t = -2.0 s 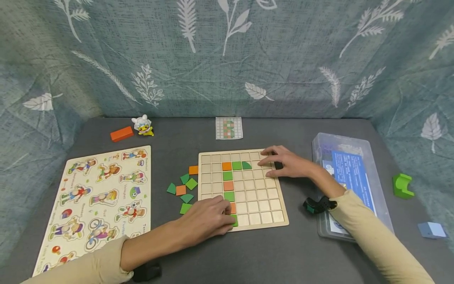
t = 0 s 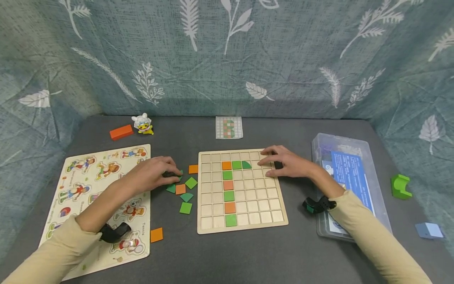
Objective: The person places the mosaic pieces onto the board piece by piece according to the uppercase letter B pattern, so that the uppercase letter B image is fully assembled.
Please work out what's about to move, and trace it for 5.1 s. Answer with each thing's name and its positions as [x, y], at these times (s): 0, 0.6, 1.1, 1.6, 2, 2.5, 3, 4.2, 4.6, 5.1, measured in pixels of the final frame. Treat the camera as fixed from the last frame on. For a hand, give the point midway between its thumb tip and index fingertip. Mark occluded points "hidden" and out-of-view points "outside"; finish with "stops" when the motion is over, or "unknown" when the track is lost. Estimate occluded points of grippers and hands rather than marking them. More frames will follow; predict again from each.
dark green quarter-circle tile: [179, 174] [212, 170] [248, 184] stops
orange square tile: [193, 169] [193, 169] [193, 169] [193, 169] [193, 169] [193, 169] [194, 169] [247, 173] stops
left hand: [174, 179] [206, 174] [240, 187] [240, 188] [196, 165] [185, 167] [187, 170] [240, 175] [242, 176] [200, 176]

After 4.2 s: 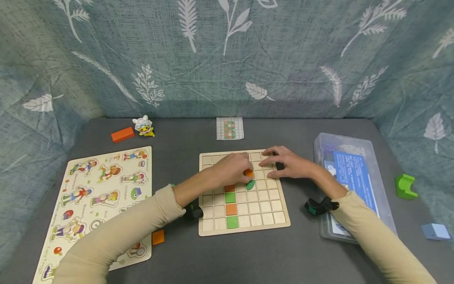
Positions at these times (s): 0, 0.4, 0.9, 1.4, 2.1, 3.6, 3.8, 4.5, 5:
dark green quarter-circle tile: hidden hidden hidden [172, 191] [198, 188] [252, 196] stops
light green square tile: [192, 184] [192, 184] [192, 184] [192, 184] [192, 184] [192, 184] [192, 184] [192, 183] [230, 184]
left hand: [241, 176] [243, 177] [200, 178] [172, 192] [194, 189] [188, 183] [175, 183] [188, 183] [223, 185]

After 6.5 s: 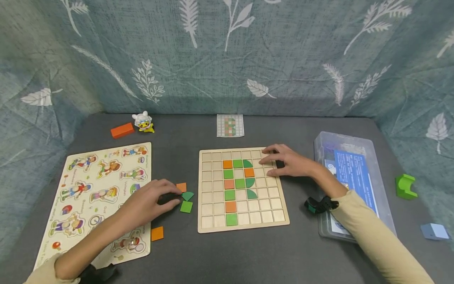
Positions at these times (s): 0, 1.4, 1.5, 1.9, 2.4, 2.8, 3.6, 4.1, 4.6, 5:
orange square tile: [157, 234] [177, 210] [196, 208] [240, 198] [242, 195] stops
salmon orange square tile: [182, 188] [182, 188] [182, 188] [182, 188] [182, 188] [182, 188] [181, 187] [220, 196] [247, 218] [245, 218]
left hand: [174, 197] [176, 211] [192, 207] [231, 197] [230, 196] [177, 182] [176, 188] [214, 196] [237, 217] [234, 220]

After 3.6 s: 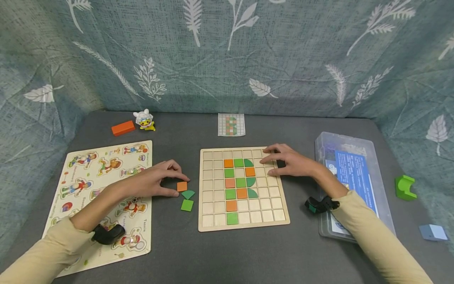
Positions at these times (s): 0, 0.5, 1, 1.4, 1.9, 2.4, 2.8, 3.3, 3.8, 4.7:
salmon orange square tile: [182, 186] [221, 195] [248, 217] stops
dark green quarter-circle tile: [188, 194] [188, 194] [188, 194] [188, 194] [188, 194] [187, 194] [188, 194] [184, 193] [184, 192] [268, 202]
left hand: [177, 186] [215, 195] [237, 216] [235, 219] [185, 195] [184, 195] [183, 194] [186, 186] [181, 191] [259, 201]

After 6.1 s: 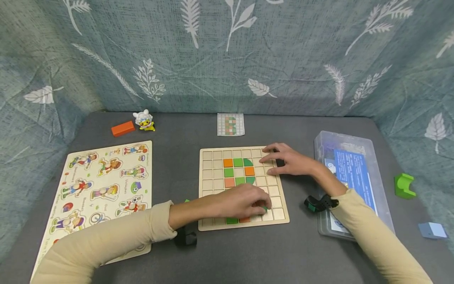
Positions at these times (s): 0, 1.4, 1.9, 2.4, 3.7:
dark green quarter-circle tile: [265, 209] [255, 215] stops
left hand: [257, 209] [215, 205] [184, 204] [185, 204] unknown

